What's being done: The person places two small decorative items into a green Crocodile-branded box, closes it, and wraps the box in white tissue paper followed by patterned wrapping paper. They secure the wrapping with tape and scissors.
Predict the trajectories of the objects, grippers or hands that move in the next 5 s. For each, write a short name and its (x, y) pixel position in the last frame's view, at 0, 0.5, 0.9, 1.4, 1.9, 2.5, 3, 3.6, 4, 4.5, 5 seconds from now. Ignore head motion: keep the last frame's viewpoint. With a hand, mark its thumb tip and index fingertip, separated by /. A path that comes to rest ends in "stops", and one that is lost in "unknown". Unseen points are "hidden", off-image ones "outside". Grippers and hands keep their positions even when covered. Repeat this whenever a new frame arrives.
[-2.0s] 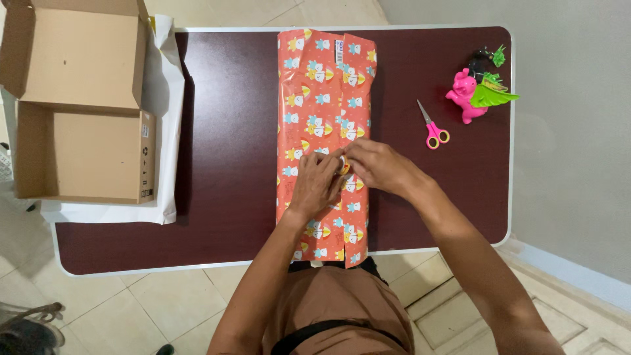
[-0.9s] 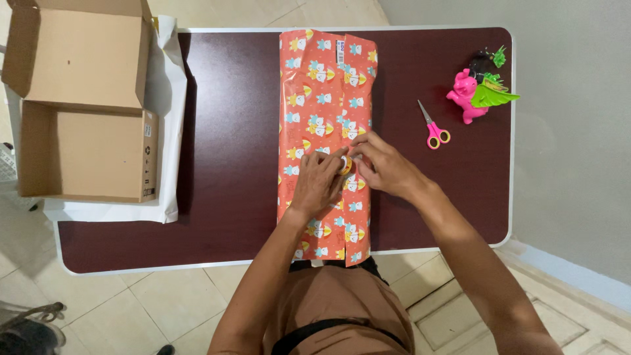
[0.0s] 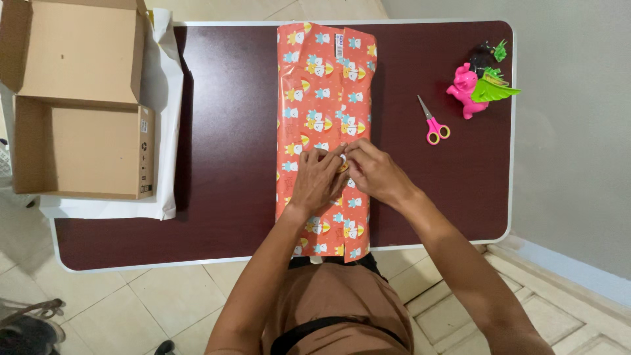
small yellow tape roll: (343, 163) (345, 163) (346, 162) (345, 162) (340, 158) (339, 154) (337, 155) (338, 155) (343, 155) (343, 148) (343, 143)
left hand: (346, 175)/(341, 164) (344, 174)/(341, 164) (345, 174)/(344, 162) (343, 174)/(344, 160) (346, 165)/(346, 147) (345, 157)/(340, 156) (338, 151)/(341, 143) (339, 150)/(345, 143) (339, 149)/(338, 146) (347, 159)/(334, 142) (341, 152)/(338, 148)
right hand: (349, 163)/(348, 156) (352, 166)/(352, 162) (352, 165)/(353, 160) (354, 165)/(355, 161) (364, 159)/(363, 146) (348, 167)/(348, 147) (350, 170)/(353, 134) (351, 151)/(345, 145) (352, 146)/(348, 143) (353, 139)/(354, 136) (352, 134)/(354, 133)

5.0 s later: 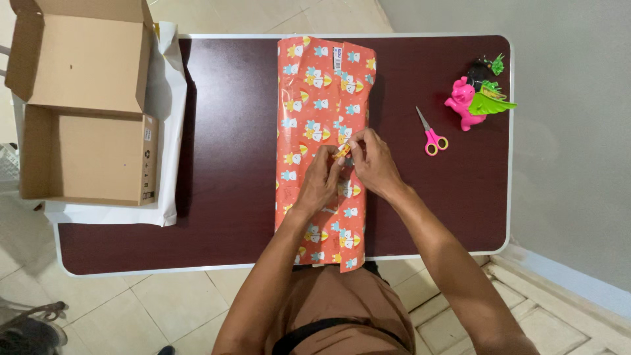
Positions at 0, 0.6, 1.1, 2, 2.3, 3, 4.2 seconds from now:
small yellow tape roll: (343, 151) (344, 136) (335, 128) (328, 122) (332, 123) (338, 127) (330, 123)
left hand: (341, 159)/(338, 155) (347, 139)/(334, 136) (342, 127)/(330, 128) (340, 117)/(326, 124) (336, 109)/(324, 125) (335, 133)/(323, 121) (338, 128)/(328, 122)
right hand: (352, 142)/(355, 141) (355, 129)/(354, 133) (353, 126)/(353, 130) stops

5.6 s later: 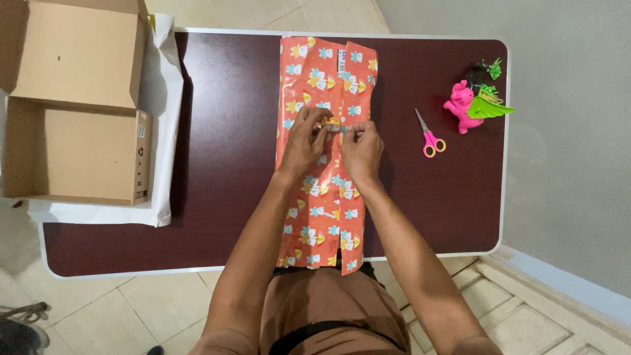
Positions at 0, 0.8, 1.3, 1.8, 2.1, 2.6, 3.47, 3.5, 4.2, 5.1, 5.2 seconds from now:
pink-handled scissors: (429, 135) (429, 135) (429, 135) (429, 135) (429, 135) (429, 135) (426, 125) (426, 129) (427, 139) (355, 168) (353, 163)
left hand: (327, 126)/(330, 113) (329, 127)/(332, 114) (327, 129)/(332, 115) (327, 127)/(327, 113) (325, 125)/(327, 117) (339, 126)/(327, 123) stops
right hand: (350, 127)/(353, 129) (344, 127)/(350, 130) (343, 125)/(355, 128) (341, 125)/(355, 125) (337, 126)/(354, 124) (344, 126)/(357, 124) (413, 137)/(423, 126) (416, 142)/(428, 128) (416, 154)/(430, 145) (372, 176)/(354, 179) (368, 170)/(347, 178)

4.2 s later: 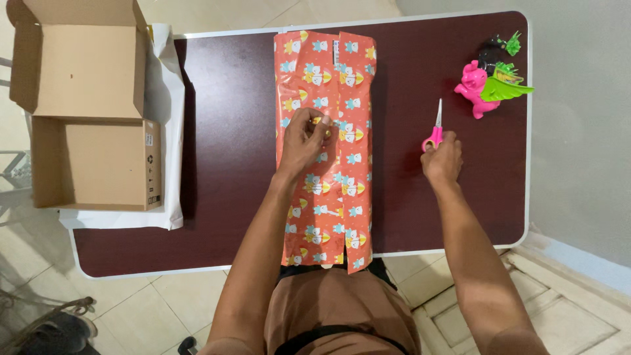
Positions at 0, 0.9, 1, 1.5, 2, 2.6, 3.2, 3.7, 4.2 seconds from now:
small yellow tape roll: (318, 122) (319, 121) (318, 122) (319, 122) (318, 121) (318, 115) (328, 126) (343, 178) (341, 188)
pink-handled scissors: (437, 131) (352, 168) (349, 162) (343, 157) (336, 154) (398, 144) (397, 164) (380, 202) (380, 202)
left hand: (329, 117)/(325, 122) (326, 115)/(323, 121) (325, 116)/(323, 122) (325, 116)/(323, 123) (322, 115)/(322, 122) (306, 108)/(317, 110) (309, 127)/(324, 127) (325, 180)/(340, 178) (325, 192)/(338, 190)
right hand: (427, 147)/(442, 137) (373, 173)/(355, 177) (368, 168)/(348, 176) (358, 164)/(336, 168) (343, 174)/(327, 163) (386, 156)/(388, 147) (393, 166)/(402, 154) (347, 196)/(360, 163) (353, 199)/(354, 182)

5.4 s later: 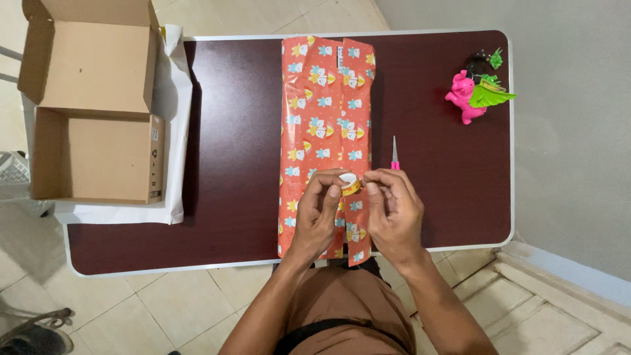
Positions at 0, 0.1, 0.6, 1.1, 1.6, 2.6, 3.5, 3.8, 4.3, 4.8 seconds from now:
small yellow tape roll: (349, 183) (349, 184) (352, 188) (354, 191) (358, 195) (357, 198) (368, 202) (370, 204) (371, 204) (359, 194)
left hand: (336, 187)/(345, 186) (337, 187)/(346, 186) (346, 193)/(351, 189) (349, 199)/(352, 193) (339, 198)/(352, 197) (352, 209)/(357, 199) (360, 211)/(365, 202) (365, 211)/(366, 202) (366, 211)/(367, 203) (357, 199)/(357, 194)
right hand: (368, 185)/(367, 178) (365, 190)/(364, 179) (370, 191)/(368, 181) (369, 191)/(375, 187) (359, 215)/(375, 188) (362, 214)/(373, 196) (385, 213)/(390, 189) (390, 211)/(390, 193) (391, 204)/(392, 194) (377, 198)/(379, 193)

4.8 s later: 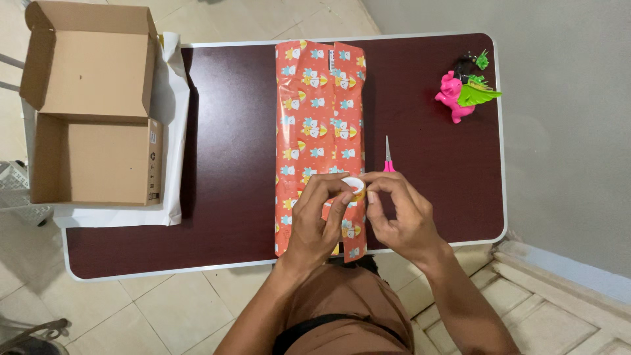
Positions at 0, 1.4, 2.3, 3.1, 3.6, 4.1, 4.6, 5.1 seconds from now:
small yellow tape roll: (353, 188) (339, 207) (337, 202) (335, 201) (330, 189) (325, 182) stops
left hand: (350, 194)/(351, 189) (337, 204)/(330, 195) (332, 206)/(333, 175) (331, 214)/(330, 174) (324, 194)/(327, 177) (318, 183)/(320, 171) stops
right hand: (370, 193)/(372, 187) (353, 207)/(354, 206) (352, 205)/(352, 205) (347, 202)/(348, 203) (342, 193)/(344, 194) (346, 187)/(349, 188) (348, 181)/(353, 185) (350, 180)/(355, 181)

